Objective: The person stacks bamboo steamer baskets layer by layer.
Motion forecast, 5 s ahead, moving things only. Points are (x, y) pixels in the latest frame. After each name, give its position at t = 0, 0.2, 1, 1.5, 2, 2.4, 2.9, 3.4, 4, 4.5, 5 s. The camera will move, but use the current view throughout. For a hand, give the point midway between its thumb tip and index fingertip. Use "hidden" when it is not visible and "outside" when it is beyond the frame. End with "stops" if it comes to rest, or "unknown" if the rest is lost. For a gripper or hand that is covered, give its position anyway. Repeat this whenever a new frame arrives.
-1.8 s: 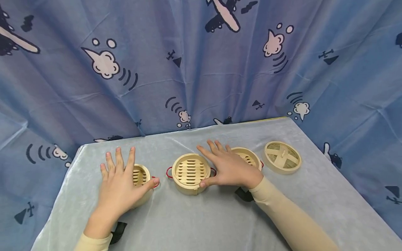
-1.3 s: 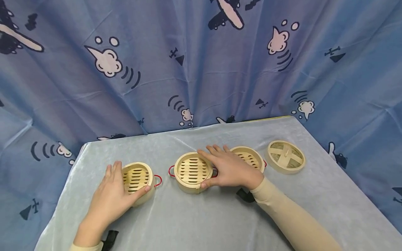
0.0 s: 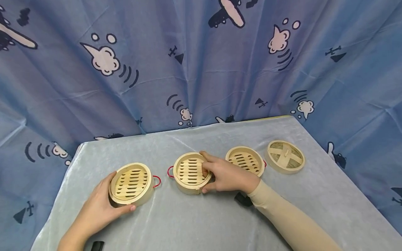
bamboo steamer basket with red handles: (192, 172) (192, 172) (191, 171) (188, 170) (181, 168) (167, 168) (146, 172) (134, 172) (124, 177) stops
right hand: (212, 184) (212, 184) (211, 182) (209, 182) (203, 181) (190, 179) (169, 182) (157, 181) (146, 186) (144, 187) (143, 188)

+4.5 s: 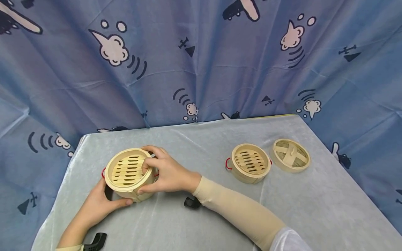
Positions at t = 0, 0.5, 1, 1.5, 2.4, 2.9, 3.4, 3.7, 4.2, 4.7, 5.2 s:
right hand: (151, 183) (151, 184) (149, 176) (171, 175) (215, 163) (237, 159) (250, 158) (254, 160) (256, 167) (259, 172) (263, 176)

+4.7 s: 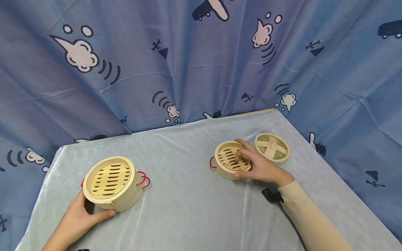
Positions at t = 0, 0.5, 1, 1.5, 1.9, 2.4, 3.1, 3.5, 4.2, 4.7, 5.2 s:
bamboo steamer basket with red handles: (233, 159) (233, 159) (232, 160) (231, 161) (226, 159) (214, 159) (191, 154) (170, 153) (128, 157) (109, 164) (102, 169)
right hand: (243, 168) (246, 172) (247, 171) (246, 172) (241, 170) (230, 170) (206, 165) (188, 165) (146, 170) (123, 178) (111, 185)

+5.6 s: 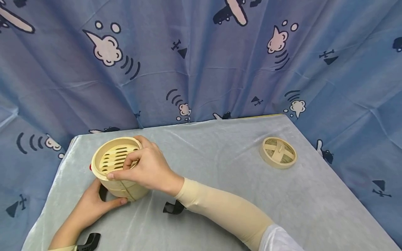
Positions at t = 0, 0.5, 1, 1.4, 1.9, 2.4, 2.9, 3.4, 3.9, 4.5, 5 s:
right hand: (127, 176) (127, 169) (158, 145) (197, 143) (228, 144) (261, 144) (274, 144) (280, 147) (279, 151) stops

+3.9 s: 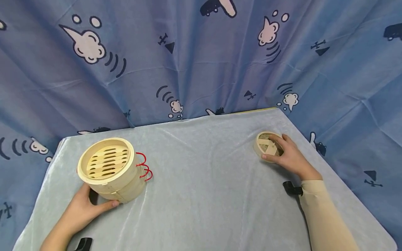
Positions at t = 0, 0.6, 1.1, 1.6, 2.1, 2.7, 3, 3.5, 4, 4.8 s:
woven bamboo steamer lid: (271, 146) (272, 146) (271, 146) (267, 145) (257, 142) (239, 138) (222, 137) (188, 136) (168, 135) (124, 140)
right hand: (272, 146) (273, 146) (273, 146) (268, 145) (259, 143) (242, 139) (225, 139) (192, 139) (173, 140) (129, 148)

